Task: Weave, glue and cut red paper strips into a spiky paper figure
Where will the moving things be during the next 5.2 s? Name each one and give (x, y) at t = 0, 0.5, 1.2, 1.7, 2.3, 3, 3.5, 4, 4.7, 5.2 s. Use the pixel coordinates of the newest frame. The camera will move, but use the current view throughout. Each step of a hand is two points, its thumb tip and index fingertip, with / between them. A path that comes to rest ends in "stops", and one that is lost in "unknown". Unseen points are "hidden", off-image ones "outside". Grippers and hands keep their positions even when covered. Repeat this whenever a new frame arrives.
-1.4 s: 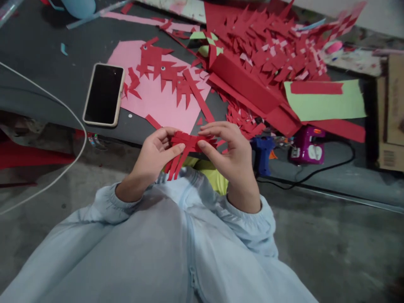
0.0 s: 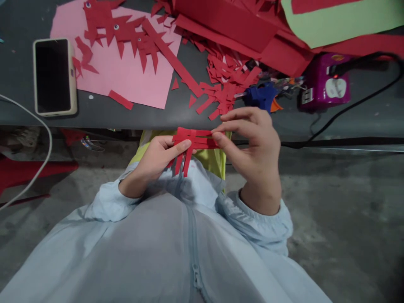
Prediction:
left hand: (194, 141)/(192, 152) (194, 146)/(192, 152) (196, 148)/(194, 152) (195, 144)/(194, 148) (194, 146)/(193, 149) (197, 146)/(196, 148) (196, 144)/(197, 148) (194, 141)/(197, 147) (194, 142)/(199, 148) (194, 144)/(194, 149)
right hand: (214, 132)/(213, 134) (201, 140)/(203, 146) (207, 135)/(210, 140) (201, 139)/(200, 142) (200, 140)/(202, 145) (201, 136)/(201, 143) (198, 135)/(198, 143) (201, 135)/(200, 143) (197, 134)/(195, 143) (198, 138)/(196, 145)

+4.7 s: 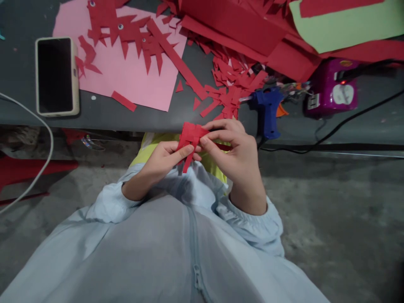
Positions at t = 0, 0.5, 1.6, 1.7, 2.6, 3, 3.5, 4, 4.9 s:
woven red paper strips: (191, 137) (190, 140) (192, 143) (191, 144) (191, 148) (188, 133) (179, 122) stops
left hand: (198, 146)/(202, 152) (198, 148)/(198, 152) (199, 152)/(198, 153) (198, 151)/(197, 153) (197, 145)/(196, 143) (185, 131)/(185, 147) (175, 115)/(179, 133) (172, 115)/(176, 131) (170, 116)/(172, 127)
right hand: (201, 138)/(198, 147) (202, 142)/(200, 149) (204, 131)/(203, 138) (204, 132)/(203, 139) (196, 137)/(195, 142) (205, 127)/(203, 116) (186, 145)/(187, 142) (184, 151)/(186, 154) (185, 151)/(185, 153)

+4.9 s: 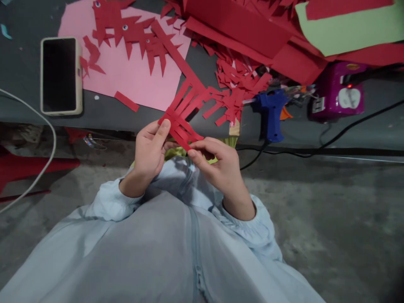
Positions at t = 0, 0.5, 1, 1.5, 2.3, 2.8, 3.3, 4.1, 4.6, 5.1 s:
woven red paper strips: (181, 124) (182, 125) (182, 125) (186, 130) (189, 132) (191, 137) (190, 138) (192, 137) stops
left hand: (173, 117)/(174, 128) (181, 125)/(182, 135) (181, 124)/(181, 135) (187, 130)/(188, 140) (186, 132)/(187, 141) (187, 138)/(187, 148) (187, 138)/(187, 149) (193, 141)/(188, 149) (194, 142)/(190, 152) (196, 142)/(190, 153)
right hand: (186, 152)/(187, 154) (192, 148)/(195, 159) (196, 147)/(195, 154) (198, 145)/(196, 149) (208, 138)/(208, 139) (208, 139)/(204, 143) (198, 146)/(199, 156) (196, 146)/(197, 151) (197, 145)/(199, 154) (197, 145)/(200, 154)

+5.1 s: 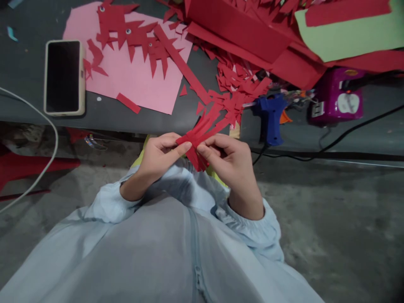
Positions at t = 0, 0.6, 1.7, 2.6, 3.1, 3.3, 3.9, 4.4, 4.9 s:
left hand: (197, 144)/(190, 155) (193, 142)/(186, 155) (188, 138)/(185, 150) (191, 138)/(187, 148) (190, 139)/(189, 145) (187, 138)/(186, 146) (186, 138)/(187, 143) (188, 137)/(187, 147) (189, 138)/(188, 148)
right hand: (198, 147)/(200, 156) (196, 149)/(197, 157) (192, 151)/(194, 158) (182, 157)/(207, 165) (182, 159)/(202, 167) (182, 157)/(204, 166) (189, 153)/(190, 161) (190, 151)/(192, 158) (190, 150)/(191, 156)

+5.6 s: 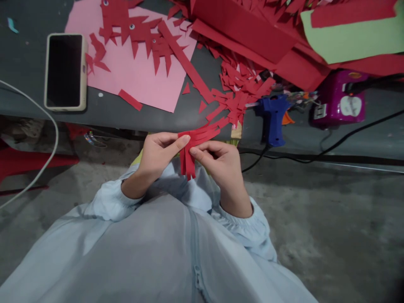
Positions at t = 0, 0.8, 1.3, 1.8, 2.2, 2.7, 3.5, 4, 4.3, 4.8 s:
left hand: (192, 136)/(189, 148) (194, 137)/(188, 144) (194, 138)/(186, 143) (193, 135)/(183, 139) (192, 139)/(185, 147) (195, 143)/(187, 149) (204, 157)/(196, 157) (205, 151)/(193, 156) (206, 149)/(199, 151) (207, 150)/(193, 159)
right hand: (188, 149)/(191, 156) (195, 142)/(196, 145) (198, 140)/(197, 143) (193, 143)/(193, 146) (195, 140)/(197, 148) (194, 142)/(196, 149) (199, 136)/(200, 149) (201, 134)/(198, 147) stops

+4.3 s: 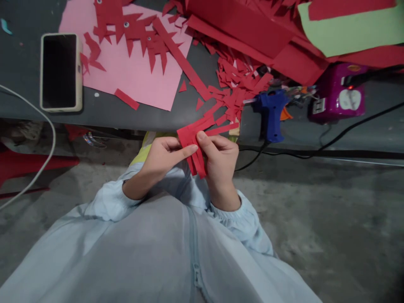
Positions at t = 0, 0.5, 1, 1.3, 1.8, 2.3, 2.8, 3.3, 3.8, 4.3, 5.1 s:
woven red paper strips: (194, 139) (194, 139) (194, 139) (195, 142) (195, 144) (190, 149) (190, 149) (189, 147) (188, 147) (188, 146) (193, 150)
left hand: (203, 147)/(197, 149) (203, 148)/(191, 158) (202, 149)/(190, 160) (201, 152)/(194, 148) (194, 149)/(186, 148) (194, 148)/(188, 149) (194, 146)/(188, 146) (195, 147)/(186, 147) (194, 147)/(187, 146) (192, 144)/(185, 145) (193, 152)/(184, 162)
right hand: (197, 132)/(194, 145) (199, 131)/(196, 145) (192, 135)/(192, 147) (191, 139)/(195, 150) (194, 140)/(203, 154) (187, 153)/(195, 161) (185, 153)/(196, 162) (184, 153)/(191, 161) (184, 151)/(190, 157) (184, 147)/(192, 149) (193, 138)/(199, 144)

